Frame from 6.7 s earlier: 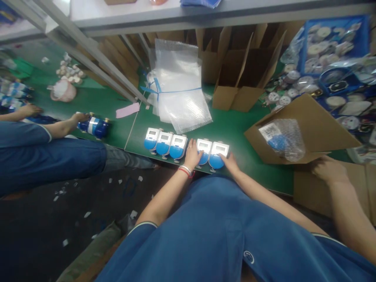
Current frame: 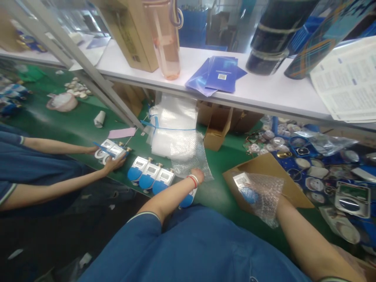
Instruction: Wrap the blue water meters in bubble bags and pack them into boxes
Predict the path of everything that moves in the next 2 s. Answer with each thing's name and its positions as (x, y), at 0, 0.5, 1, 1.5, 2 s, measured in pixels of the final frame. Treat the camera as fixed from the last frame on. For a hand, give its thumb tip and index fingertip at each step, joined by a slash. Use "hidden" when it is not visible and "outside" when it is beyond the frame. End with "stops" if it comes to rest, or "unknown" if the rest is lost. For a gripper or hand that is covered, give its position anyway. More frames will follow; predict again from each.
clear bubble bag: (193, 159) (187, 156) (157, 183) (115, 204) (122, 216)
left hand: (206, 178)/(204, 174) (181, 166)/(180, 162) (135, 179)/(133, 181) (98, 211)/(94, 216) (108, 224)/(101, 227)

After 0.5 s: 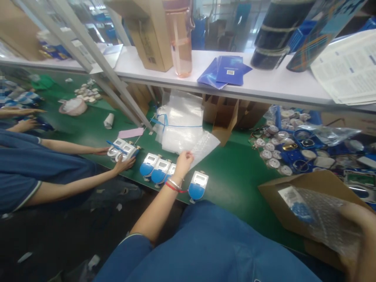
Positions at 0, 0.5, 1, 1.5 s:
clear bubble bag: (199, 147) (174, 170) (138, 189) (146, 199)
left hand: (194, 157)/(192, 154) (155, 166)/(153, 168) (125, 194)/(120, 199) (135, 204)/(128, 208)

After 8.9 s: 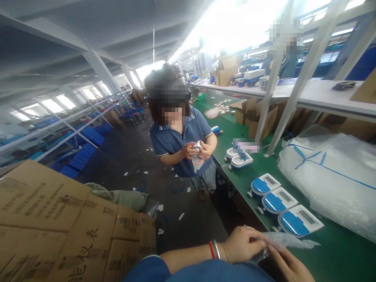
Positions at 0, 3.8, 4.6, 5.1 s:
clear bubble bag: hidden (254, 221) (223, 205) (211, 198)
left hand: (267, 245)/(271, 243) (245, 217)/(238, 220) unknown

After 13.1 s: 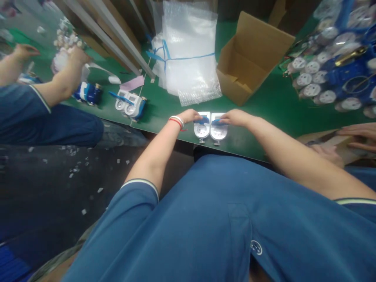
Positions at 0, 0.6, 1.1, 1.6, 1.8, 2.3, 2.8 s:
blue and white water meter: (219, 127) (221, 127) (220, 124) (212, 123) (211, 122) (211, 121) (223, 129)
blue and white water meter: (202, 125) (204, 124) (201, 120) (190, 123) (191, 123) (194, 123) (206, 121)
left hand: (202, 119)/(199, 120) (204, 119)/(200, 121) (208, 128)/(194, 120) (186, 122)/(186, 123) (185, 121)/(186, 121) (193, 122)/(186, 119) (211, 134)/(204, 119)
right hand: (220, 122)/(221, 122) (220, 120)/(223, 120) (223, 125)/(225, 124) (210, 125)/(219, 124) (207, 123)/(216, 125) (210, 124)/(217, 125) (225, 131)/(226, 130)

